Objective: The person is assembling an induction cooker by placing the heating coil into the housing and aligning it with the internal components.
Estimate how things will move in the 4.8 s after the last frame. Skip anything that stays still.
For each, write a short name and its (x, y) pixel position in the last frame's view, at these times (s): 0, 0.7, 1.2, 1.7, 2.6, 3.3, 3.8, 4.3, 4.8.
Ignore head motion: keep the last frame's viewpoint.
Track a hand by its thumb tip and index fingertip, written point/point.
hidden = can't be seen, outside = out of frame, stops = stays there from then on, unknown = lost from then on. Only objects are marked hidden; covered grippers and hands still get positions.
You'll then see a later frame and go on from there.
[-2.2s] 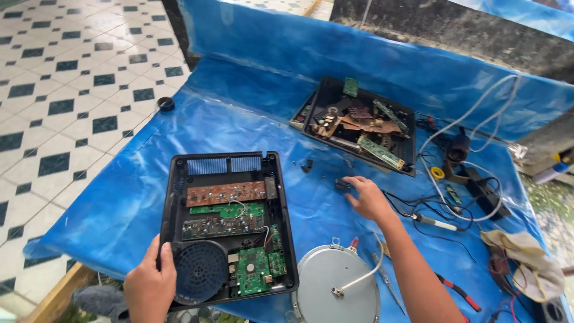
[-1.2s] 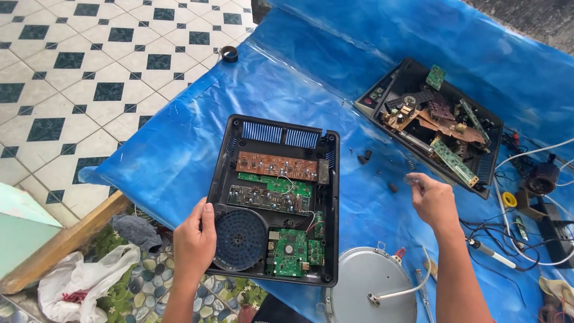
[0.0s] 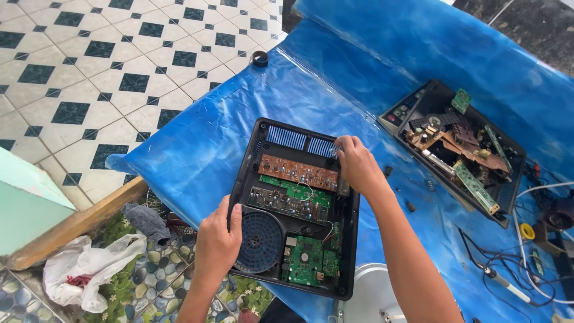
small metal spring: (339, 151) (331, 160) stops
small metal spring: hidden hidden (289, 175) (297, 207) (309, 225) (271, 163) (256, 161) stops
right hand: (340, 154)/(339, 145) (338, 163)/(334, 148) (291, 181)/(292, 178) (300, 210)/(294, 201) (314, 223)/(305, 221) (273, 169)/(262, 155) (260, 165)/(251, 153) (287, 180)/(284, 157) (292, 186)/(290, 164)

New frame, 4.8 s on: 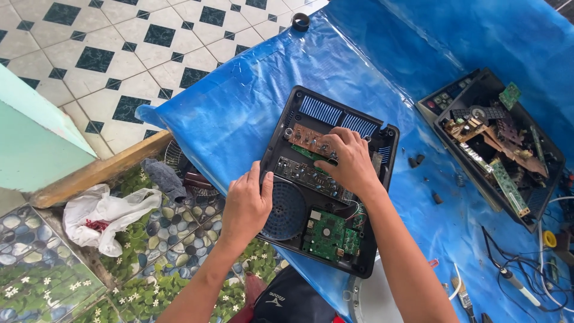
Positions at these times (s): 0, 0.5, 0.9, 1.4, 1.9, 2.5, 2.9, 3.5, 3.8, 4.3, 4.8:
left hand: (269, 172)/(259, 163) (269, 173)/(259, 164) (270, 172)/(260, 163) (269, 172)/(259, 163) (271, 172)/(260, 163) (271, 172)/(260, 163) (271, 172)/(260, 163) (271, 172)/(260, 164) (270, 174)/(260, 164) (267, 184)/(265, 176) (253, 187)/(259, 171)
right hand: (320, 165)/(322, 141) (326, 167)/(328, 163) (325, 165)/(324, 161) (325, 162)/(325, 158) (349, 177)/(348, 169) (349, 183)/(349, 178) (348, 183)/(349, 178) (348, 182)/(349, 173) (347, 184)/(349, 175) (430, 179)/(437, 168) (429, 193)/(438, 177)

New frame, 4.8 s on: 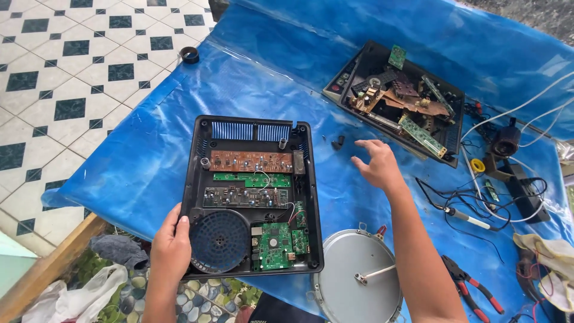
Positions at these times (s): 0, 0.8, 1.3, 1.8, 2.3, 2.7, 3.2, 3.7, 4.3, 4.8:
black cooker housing with circuit boards: (254, 193) (263, 187) (263, 191) (264, 190) (268, 190) (272, 182) stops
small metal spring: (381, 141) (381, 141) (381, 141) (384, 148) (336, 168) (303, 195) stops
left hand: (184, 222)/(187, 204) (205, 215)/(200, 203) (204, 218)/(203, 207) (202, 218)/(203, 206) (208, 216)/(204, 207) (233, 217)/(218, 208) (233, 216)/(217, 205) stops
right hand: (355, 161)/(357, 144) (371, 170)/(370, 161) (390, 168)/(391, 157) (382, 154)/(384, 145) (333, 174)/(329, 165) (307, 204)/(305, 195) (303, 205)/(298, 188) (302, 203)/(297, 192) (306, 201)/(297, 195) (312, 199)/(299, 186)

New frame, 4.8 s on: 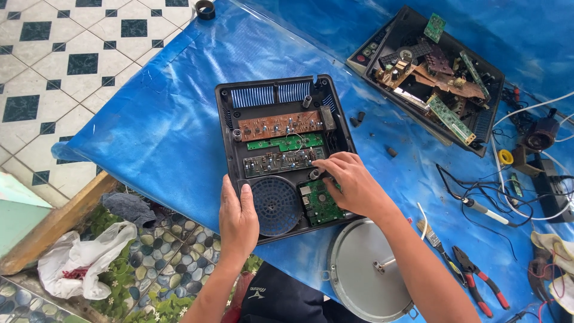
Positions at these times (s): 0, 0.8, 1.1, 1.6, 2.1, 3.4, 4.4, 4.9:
slim metal screwdriver: (431, 269) (431, 269) (431, 269) (431, 269) (431, 269) (340, 171) (337, 170) (350, 167)
right hand: (326, 178)/(314, 163) (325, 174)/(319, 175) (371, 175)/(365, 167) (448, 233)/(451, 221) (430, 266)/(434, 265) (327, 174)/(325, 165) (326, 175)/(323, 167) (343, 172)/(342, 163)

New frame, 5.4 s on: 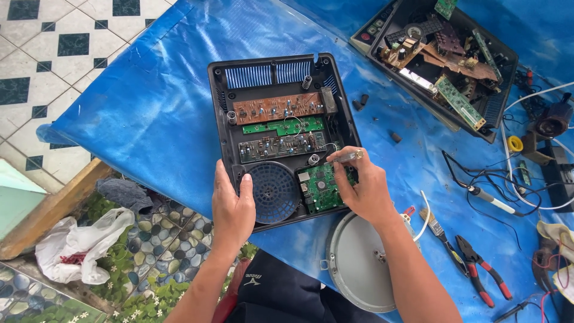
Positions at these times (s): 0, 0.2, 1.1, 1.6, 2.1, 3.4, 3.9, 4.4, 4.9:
slim metal screwdriver: (346, 157) (345, 157) (343, 158) (346, 156) (346, 156) (417, 175) (422, 178) (427, 181) (432, 183)
left hand: (241, 176)/(218, 160) (241, 176)/(218, 160) (240, 176)/(218, 160) (238, 176)/(215, 162) (239, 177)/(223, 160) (230, 169)/(222, 158) (233, 171)/(228, 159) (241, 174)/(219, 158) (236, 176)/(215, 159)
right hand: (339, 162)/(337, 153) (339, 160)/(337, 152) (336, 161)/(334, 154) (340, 162)/(337, 152) (338, 168)/(336, 155) (423, 182)/(432, 174) (394, 147)/(403, 134) (403, 149)/(403, 146) (400, 209)/(396, 198)

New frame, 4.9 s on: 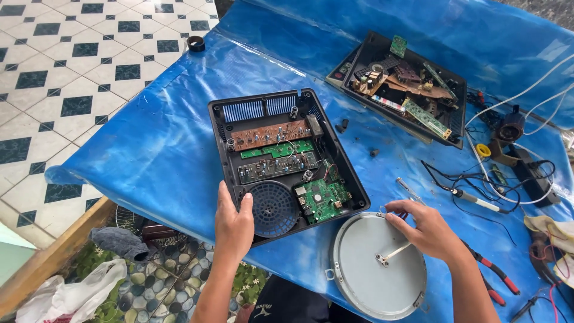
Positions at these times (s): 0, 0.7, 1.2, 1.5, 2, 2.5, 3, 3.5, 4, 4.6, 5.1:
round heating coil: (379, 264) (378, 265) (379, 261) (382, 262) (418, 279) (415, 291) (383, 279) (347, 208) (340, 101) (298, 137) (283, 142)
left hand: (242, 194)/(220, 184) (260, 263)/(239, 233) (327, 270)/(322, 253) (347, 277)/(335, 257) (342, 271)/(347, 262) (338, 258)/(357, 251) (332, 254)/(351, 244) (326, 224)/(332, 213) (316, 213)/(316, 195) (207, 163)/(195, 151) (238, 154)/(225, 140)
right hand: (389, 215)/(385, 207) (421, 269)/(426, 260) (413, 263)/(422, 264) (423, 265)/(425, 260) (469, 303)/(476, 283) outside/(470, 298) (409, 317)/(410, 320) (387, 218)/(392, 193) (384, 99)/(387, 77) (327, 120)/(327, 109) (313, 125)/(312, 114)

